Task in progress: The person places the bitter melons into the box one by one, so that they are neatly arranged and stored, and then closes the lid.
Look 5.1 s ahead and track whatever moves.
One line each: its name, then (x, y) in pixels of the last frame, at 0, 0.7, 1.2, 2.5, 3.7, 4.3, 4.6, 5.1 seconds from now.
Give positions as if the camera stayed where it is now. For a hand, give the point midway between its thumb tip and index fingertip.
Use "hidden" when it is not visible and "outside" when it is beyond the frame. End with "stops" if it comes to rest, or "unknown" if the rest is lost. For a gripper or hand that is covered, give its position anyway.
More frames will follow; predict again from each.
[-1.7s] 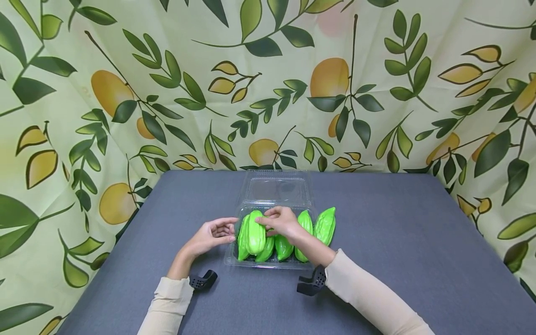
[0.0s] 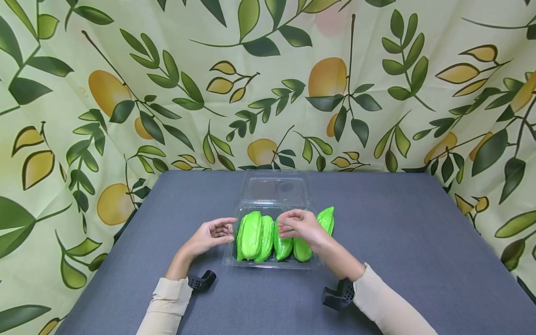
right hand: (282, 221) (302, 216) (316, 212) (341, 212) (334, 218) stops

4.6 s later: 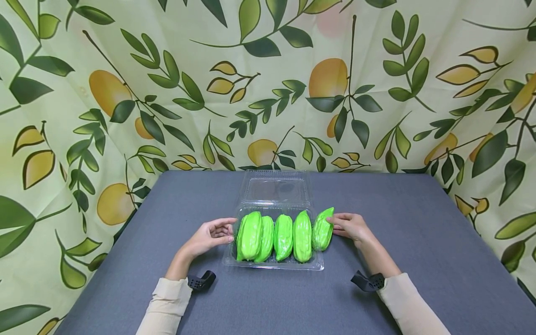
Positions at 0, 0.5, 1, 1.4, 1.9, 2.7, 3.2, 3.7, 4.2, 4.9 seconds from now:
green bitter melon with pointed tip: (322, 229) (324, 229) (328, 229) (331, 231) (333, 230) (333, 228) (330, 228) (326, 227) (319, 228) (304, 228)
right hand: (333, 220) (335, 220) (338, 219) (341, 221) (344, 219) (344, 216) (341, 215) (336, 213) (328, 213) (313, 213)

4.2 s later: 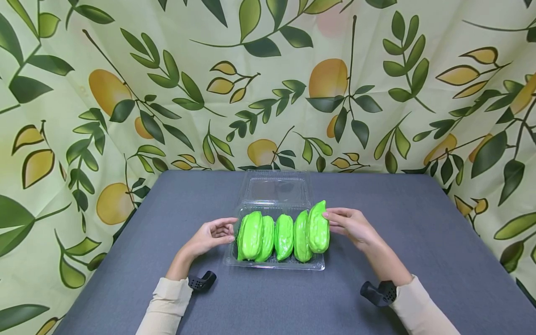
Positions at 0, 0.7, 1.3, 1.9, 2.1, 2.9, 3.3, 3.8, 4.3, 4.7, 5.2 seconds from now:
green bitter melon with pointed tip: (318, 228) (303, 229) (295, 228) (285, 227) (283, 227) (278, 228) (280, 227) (297, 227) stops
right hand: (328, 213) (313, 213) (303, 214) (292, 214) (291, 214) (286, 214) (290, 214) (313, 205) (329, 195) (327, 196) (323, 195)

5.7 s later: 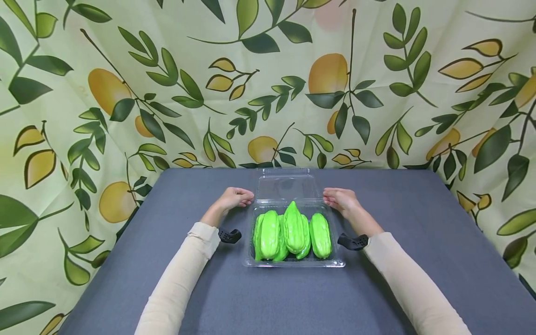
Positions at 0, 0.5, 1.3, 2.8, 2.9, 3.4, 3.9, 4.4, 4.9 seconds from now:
clear plastic box with hinged lid: (291, 220) (297, 221) (297, 216) (298, 209) stops
left hand: (255, 197) (261, 195) (261, 193) (259, 181) (259, 181) (256, 170) stops
right hand: (328, 192) (335, 192) (337, 190) (340, 183) (340, 181) (341, 172) (344, 171) (345, 175) (347, 176)

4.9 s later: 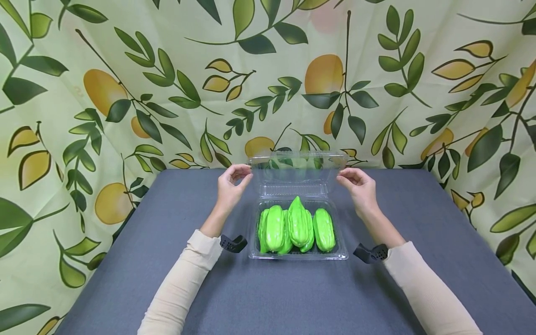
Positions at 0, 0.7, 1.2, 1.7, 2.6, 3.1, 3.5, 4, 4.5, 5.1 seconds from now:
clear plastic box with hinged lid: (297, 208) (298, 212) (298, 215) (298, 219) (298, 223) (300, 220) (301, 217) stops
left hand: (252, 172) (252, 183) (252, 191) (253, 196) (250, 204) (252, 211) (254, 215) (257, 220) (258, 223) (260, 227)
right hand: (343, 176) (354, 175) (356, 178) (356, 188) (357, 205) (355, 211) (355, 214) (354, 223) (352, 227) (351, 233)

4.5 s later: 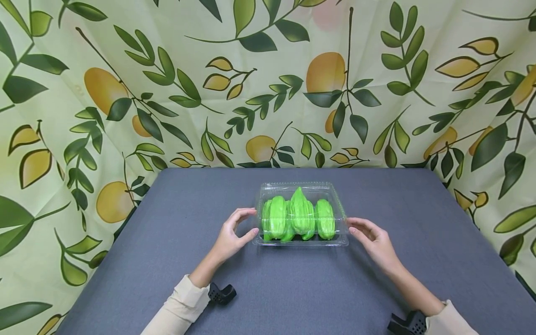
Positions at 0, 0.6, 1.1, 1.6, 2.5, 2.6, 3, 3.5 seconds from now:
left hand: (259, 222) (261, 227) (260, 228) (260, 227) (261, 237) stops
right hand: (353, 227) (352, 232) (350, 236) (349, 236) (344, 234) stops

